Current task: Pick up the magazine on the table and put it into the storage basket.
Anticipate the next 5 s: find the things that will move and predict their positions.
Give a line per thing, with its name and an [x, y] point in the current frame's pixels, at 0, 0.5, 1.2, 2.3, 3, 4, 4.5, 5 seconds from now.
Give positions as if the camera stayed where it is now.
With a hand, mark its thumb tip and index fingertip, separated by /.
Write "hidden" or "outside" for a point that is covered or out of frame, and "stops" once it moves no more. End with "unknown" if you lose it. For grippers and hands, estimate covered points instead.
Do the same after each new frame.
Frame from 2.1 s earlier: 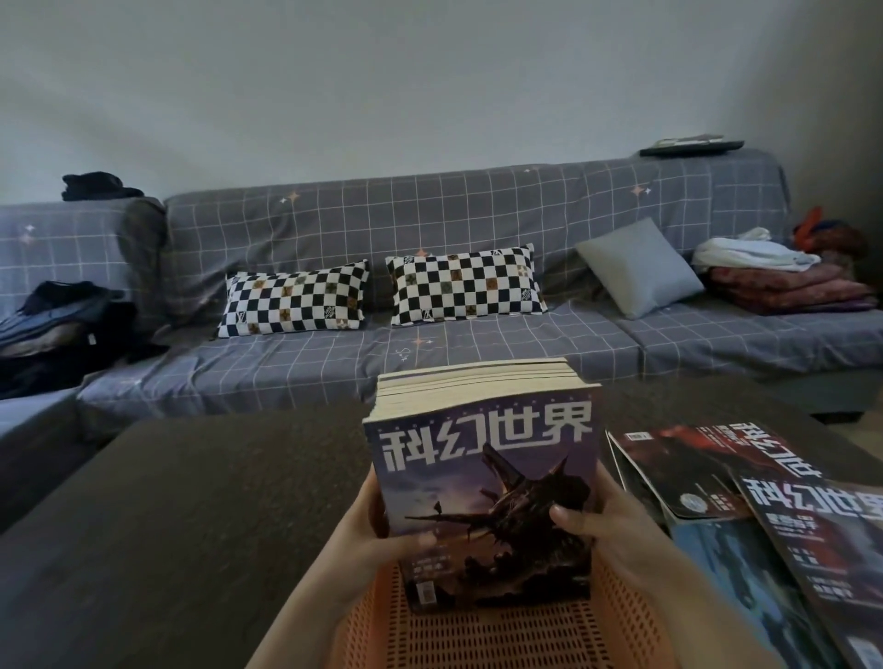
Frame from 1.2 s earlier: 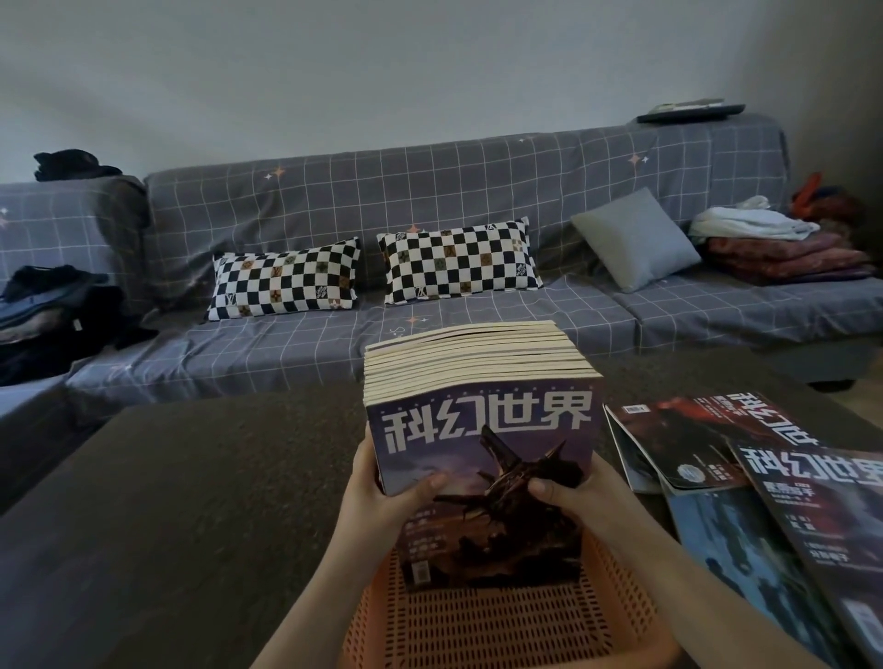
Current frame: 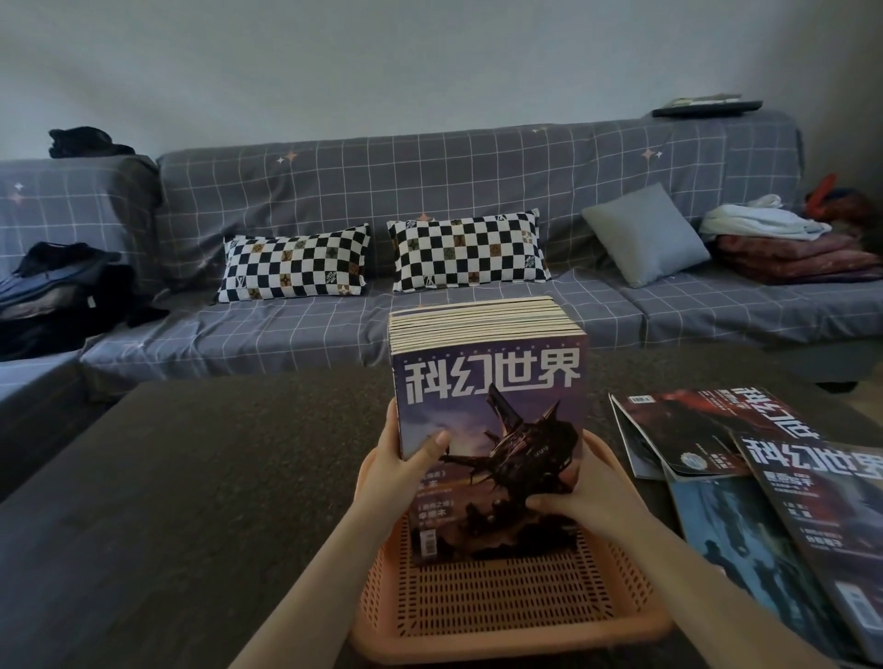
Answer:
stack of magazines with purple spaceship cover: [491, 441] [486, 437] [477, 319] stops
magazine with orange and dark red cover: [825, 531] [825, 531] [825, 531] [850, 534] [714, 437] [494, 450] stops
left hand: [450, 436]/[409, 397] [455, 436]/[398, 402] [548, 489]/[543, 487] [873, 579]/[834, 554] [676, 522]/[681, 483] [420, 511]/[412, 510] [424, 500]/[419, 512] [420, 495]/[421, 515]
right hand: [521, 502]/[537, 427] [525, 488]/[547, 428] [612, 509]/[626, 470] outside [834, 558]/[835, 532] [552, 488]/[559, 464] [556, 491]/[570, 449] [554, 486]/[554, 474]

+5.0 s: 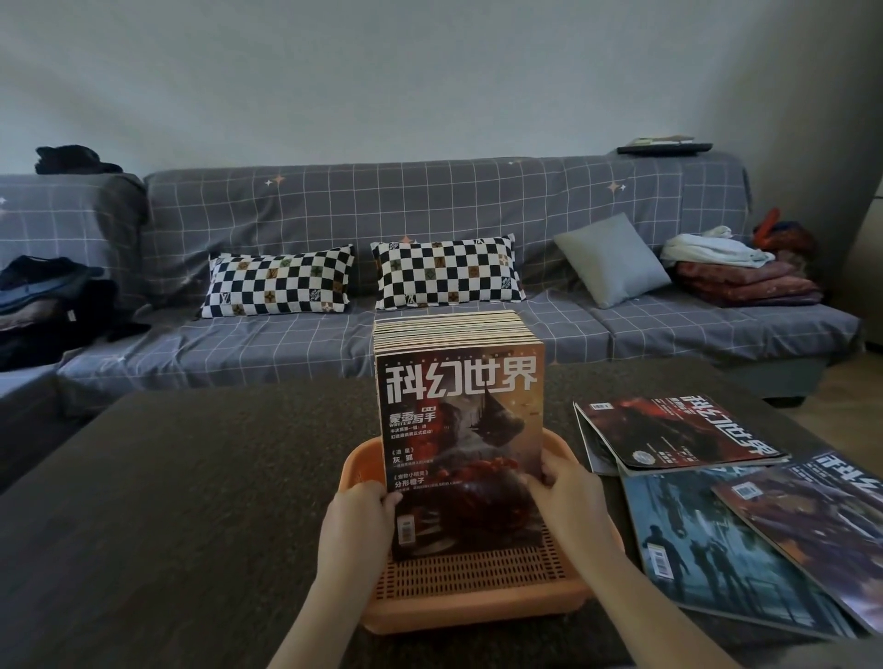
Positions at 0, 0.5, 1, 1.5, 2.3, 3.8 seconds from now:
magazine with yellow-eyed robot cover: [817, 528] [817, 528] [817, 528] [817, 528] [834, 561] [474, 430]
left hand: [398, 484]/[399, 502] [400, 482]/[393, 510] [528, 487]/[526, 471] [746, 523]/[742, 507] [765, 523]/[729, 500] [411, 484]/[400, 457]
right hand: [517, 474]/[517, 465] [521, 483]/[540, 442] [597, 515]/[605, 480] [797, 561]/[802, 547] outside [545, 504]/[553, 466]

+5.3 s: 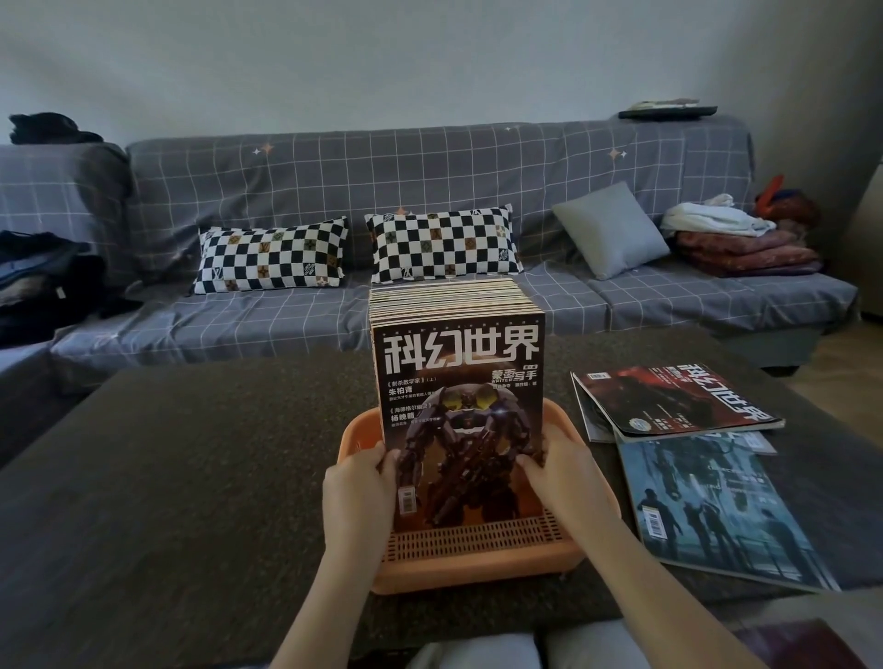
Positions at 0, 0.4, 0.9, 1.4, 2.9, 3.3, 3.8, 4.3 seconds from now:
magazine with teal cover: [717, 508] [717, 508] [717, 508] [717, 508] [737, 506] [559, 418] [465, 409] [463, 426]
left hand: [392, 446]/[389, 439] [396, 444]/[360, 424] [490, 462]/[481, 439] [697, 488]/[690, 454] [633, 511]/[626, 506] [473, 450]/[473, 420] [404, 457]/[392, 454] [401, 460]/[388, 464]
right hand: [517, 450]/[520, 429] [524, 447]/[535, 411] [581, 484]/[590, 448] [756, 519]/[763, 498] [829, 573]/[830, 557] [628, 469]/[641, 447] [522, 440]/[531, 406] [521, 449]/[544, 403]

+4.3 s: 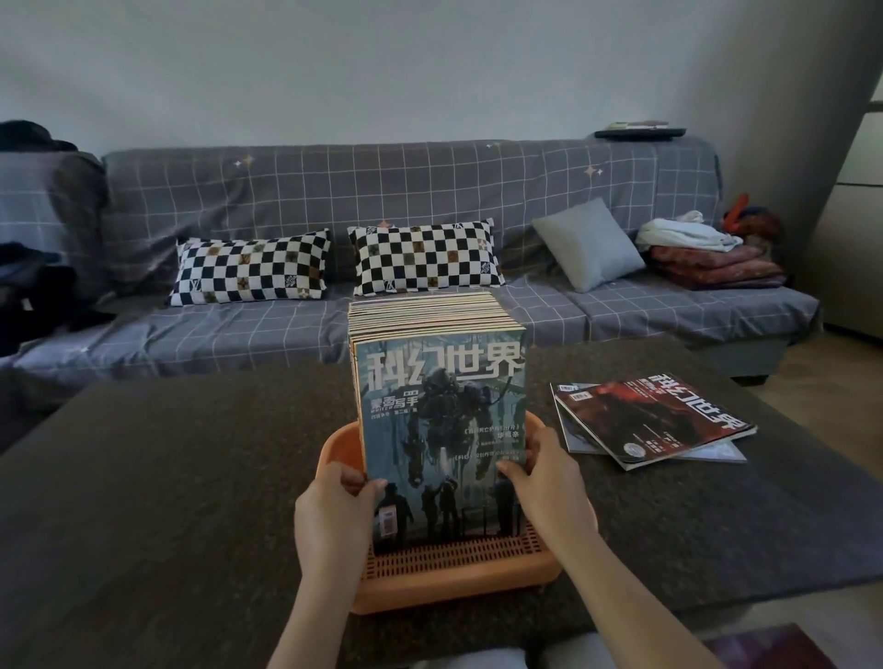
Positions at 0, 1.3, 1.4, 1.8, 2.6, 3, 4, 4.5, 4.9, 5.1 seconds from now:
magazine with teal cover: [443, 439] [444, 438] [443, 438] [428, 399] stops
magazine with red and black cover: [651, 419] [651, 419] [651, 419] [651, 419] [669, 418] [656, 423] [766, 589] [670, 462] [510, 415] [469, 416]
left hand: [380, 474]/[366, 478] [375, 465]/[350, 452] [375, 465]/[343, 449] [518, 455]/[515, 443] [620, 403]/[603, 388] [620, 395]/[597, 383] [691, 557]/[664, 529] [580, 447]/[575, 427] [430, 426]/[426, 420] [393, 441]/[385, 436]
right hand: [500, 461]/[522, 415] [496, 456]/[519, 408] [501, 457]/[522, 411] [596, 463]/[600, 438] [658, 439]/[685, 433] [651, 439]/[698, 434] [832, 618]/[846, 600] [752, 488]/[759, 458] [586, 431]/[595, 405] [538, 426]/[553, 401]

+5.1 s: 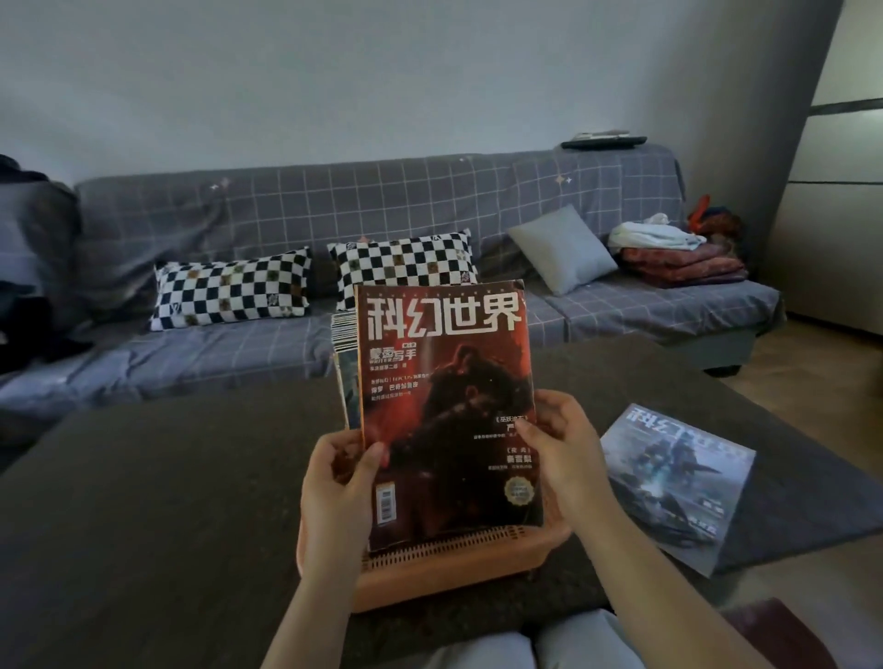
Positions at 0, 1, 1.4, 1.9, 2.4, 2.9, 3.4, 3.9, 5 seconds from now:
magazine with red and black cover: [448, 414] [430, 447] [432, 450] [421, 440] [421, 440] [421, 440] [421, 440] [421, 440] hidden
magazine with pale gray-blue cover: [673, 483] [673, 483] [673, 483] [673, 483] [676, 473] [670, 482] [701, 503] [595, 417] [439, 447]
left hand: [378, 442]/[371, 438] [360, 471]/[349, 451] [362, 459]/[335, 444] [469, 461]/[469, 454] [631, 454]/[613, 430] [638, 487]/[588, 451] [658, 503]/[624, 480] [531, 449]/[528, 440] [384, 492]/[366, 491]
right hand: [514, 419]/[527, 395] [488, 446]/[493, 406] [485, 444]/[497, 410] [558, 467]/[564, 442] [693, 496]/[711, 488] [717, 537]/[738, 523] [786, 586]/[780, 578] [667, 486]/[669, 447] [490, 471]/[508, 411]

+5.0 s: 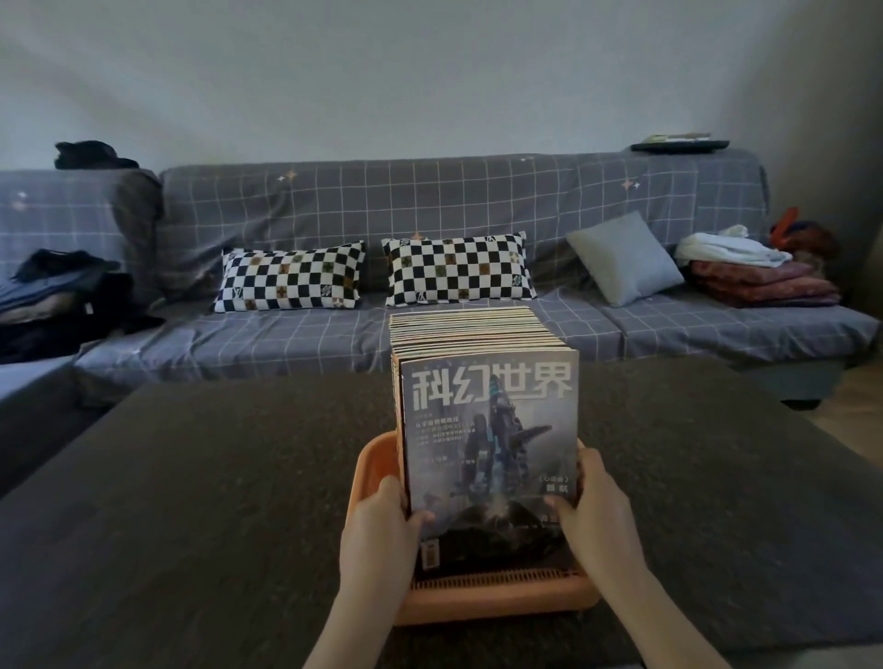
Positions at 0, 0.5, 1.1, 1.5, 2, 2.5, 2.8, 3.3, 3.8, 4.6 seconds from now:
stack of magazines with purple spaceship cover: [469, 326] [472, 329] [472, 330] [472, 325] [471, 329] [519, 313] [581, 296] [663, 273] [688, 258] [689, 254]
magazine with pale gray-blue cover: [491, 462] [482, 462] [482, 462] [482, 462] [482, 459] [530, 434] [591, 405] [675, 363] [706, 336] [705, 329]
orange plastic storage basket: [490, 590] [490, 590] [490, 590] [490, 590] [496, 587] [551, 529] [622, 475] [706, 417] [726, 386] [723, 376]
left hand: [431, 503]/[415, 500] [440, 444]/[398, 404] [446, 448]/[409, 412] [399, 525]/[356, 503] [384, 557]/[374, 523] [448, 516]/[432, 490] [528, 469]/[512, 454] [632, 409]/[615, 401] [674, 374]/[658, 371] [670, 365]/[654, 363]
right hand: [545, 495]/[569, 433] [514, 456]/[532, 421] [511, 454]/[531, 417] [570, 517]/[626, 485] [571, 543]/[596, 531] [620, 506]/[639, 492] [680, 467]/[697, 462] [772, 411]/[775, 414] [803, 373]/[790, 390] [802, 361]/[784, 384]

